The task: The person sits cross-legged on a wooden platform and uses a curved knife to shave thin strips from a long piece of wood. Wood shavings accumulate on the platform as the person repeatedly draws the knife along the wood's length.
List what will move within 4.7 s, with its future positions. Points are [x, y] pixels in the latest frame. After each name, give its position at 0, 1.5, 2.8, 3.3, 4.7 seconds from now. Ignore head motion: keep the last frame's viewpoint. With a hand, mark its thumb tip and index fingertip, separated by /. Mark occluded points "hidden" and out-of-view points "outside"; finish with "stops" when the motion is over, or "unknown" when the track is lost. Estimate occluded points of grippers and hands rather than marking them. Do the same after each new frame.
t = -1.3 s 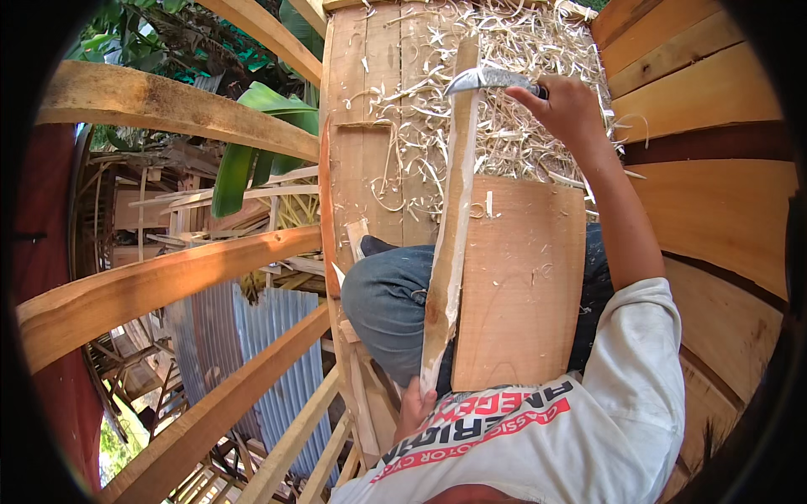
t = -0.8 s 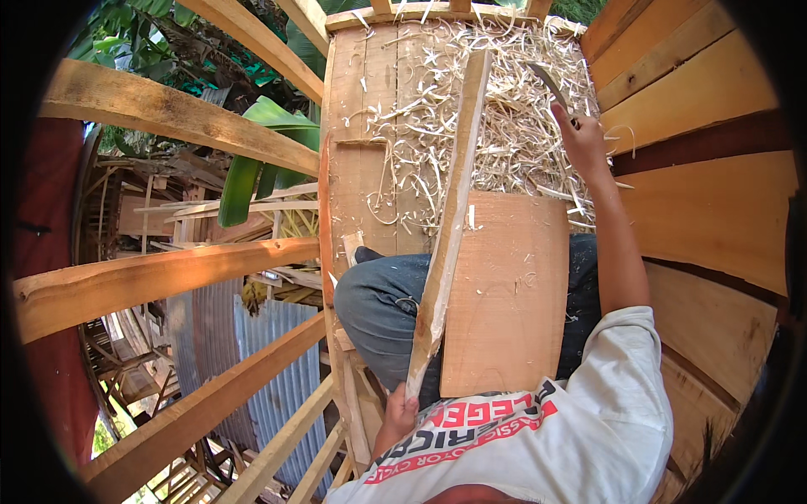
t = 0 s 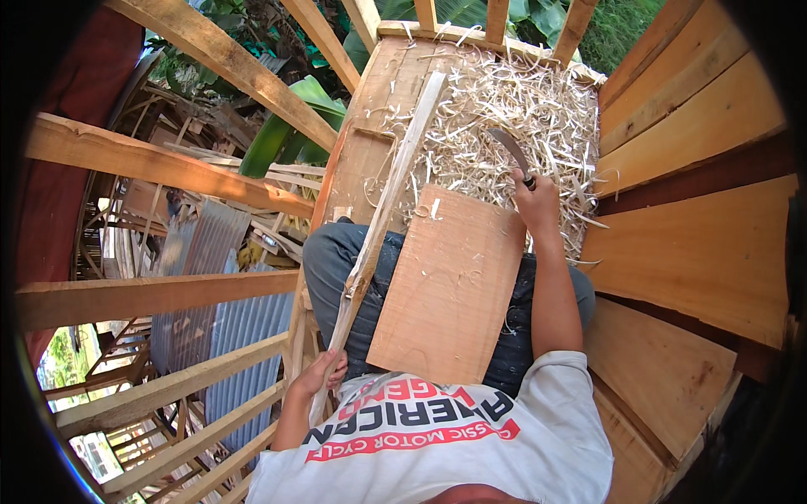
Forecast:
curved knife with dark handle: [518, 156] [431, 128] [455, 98] [455, 103] [504, 123]
long pale wooden stick: [382, 220] [400, 222] [412, 214] [403, 218] [410, 211]
left hand: [335, 348]/[338, 370] [349, 342]/[355, 372] stops
right hand: [515, 173]/[521, 187] [454, 135]/[466, 134] [469, 120]/[474, 136] [460, 122]/[474, 123] [503, 149]/[503, 160]

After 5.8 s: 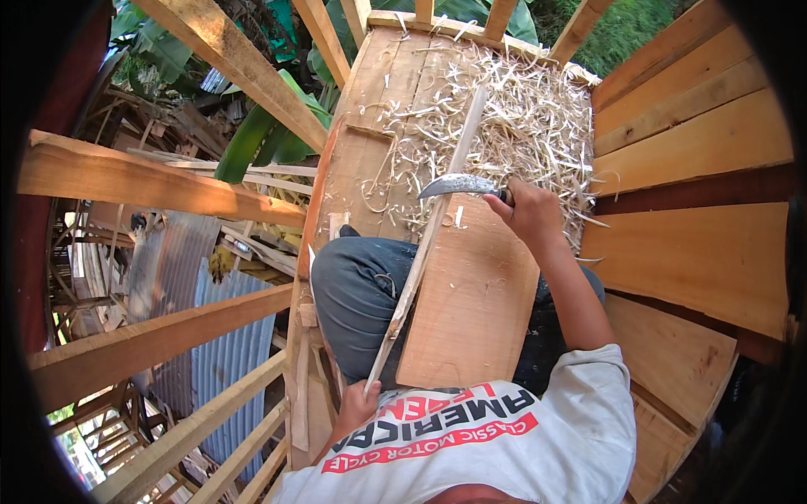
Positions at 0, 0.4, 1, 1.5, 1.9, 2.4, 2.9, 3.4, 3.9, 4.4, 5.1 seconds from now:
curved knife with dark handle: [474, 185] [490, 127] [570, 149] [479, 216] [517, 128] [576, 172] [481, 234] [453, 229] [470, 157] [567, 151] [471, 224]
long pale wooden stick: [430, 237] [437, 240] [457, 242] [436, 249] [443, 248] [461, 247] [433, 244] [417, 246] [427, 240] [447, 241] [432, 241]
right hand: [485, 197]/[518, 206] [495, 143]/[529, 155] [560, 167]/[571, 193] [512, 219]/[523, 225] [544, 149]/[553, 156] [571, 188]/[577, 202] [496, 233]/[511, 244] [485, 224]/[489, 223] [500, 165]/[507, 167] [560, 173]/[567, 190] [505, 226]/[513, 231]

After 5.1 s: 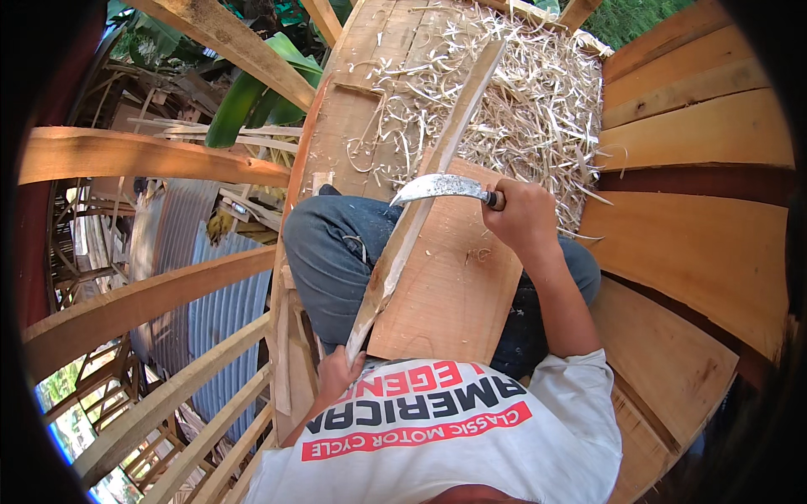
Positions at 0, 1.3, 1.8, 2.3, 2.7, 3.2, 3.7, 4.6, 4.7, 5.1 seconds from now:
curved knife with dark handle: [456, 186] [477, 164] [489, 119] [610, 101] [455, 204] [475, 97] [611, 28] [563, 136] [562, 138] [549, 137]
long pale wooden stick: [420, 204] [438, 210] [441, 206] [466, 219] [443, 203] [430, 204] [459, 213] [400, 189] [391, 186] [384, 184]
left hand: [365, 354]/[347, 358] [375, 356]/[358, 360] [374, 355]/[361, 359] [377, 360]/[359, 360] [372, 358]/[356, 361] [373, 352]/[360, 358] [377, 356]/[360, 358] [357, 349]/[349, 358] [348, 345]/[347, 361] [337, 338]/[347, 363]
right hand: [493, 191]/[502, 197] [511, 170]/[520, 172] [517, 137]/[530, 139] [591, 127]/[604, 152] [487, 196]/[501, 205] [504, 115]/[522, 118] [608, 58]/[620, 72] [555, 155]/[560, 181] [554, 155]/[558, 181] [547, 161]/[552, 178]

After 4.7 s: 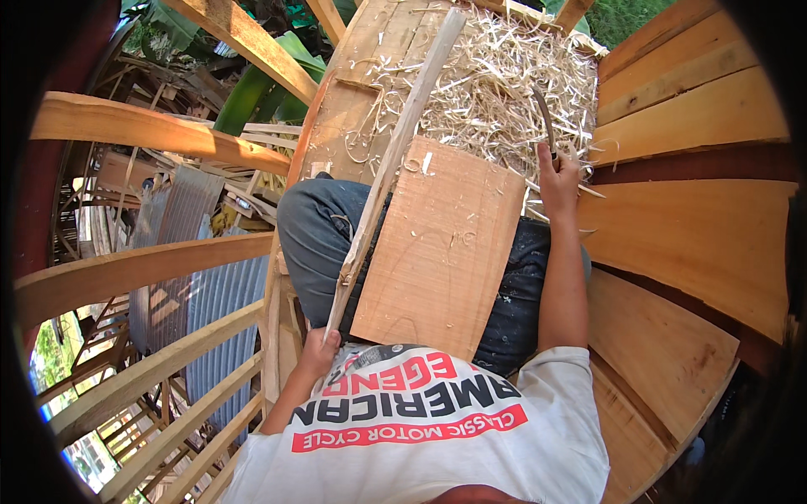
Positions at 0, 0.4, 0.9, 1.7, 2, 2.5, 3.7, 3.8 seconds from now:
curved knife with dark handle: [550, 129] [536, 126] [414, 155] [426, 162] [457, 96] [498, 153] [410, 125] [410, 118]
long pale wooden stick: [385, 176] [377, 173] [401, 184] [423, 191] [414, 184] [411, 179] [396, 175] [396, 174]
right hand: [541, 144]/[547, 172] [533, 149]/[541, 168] [441, 164]/[467, 169] [458, 174]/[484, 181] [477, 111]/[503, 122] [504, 176]/[514, 189] [436, 135]/[469, 143] [441, 122]/[473, 133]

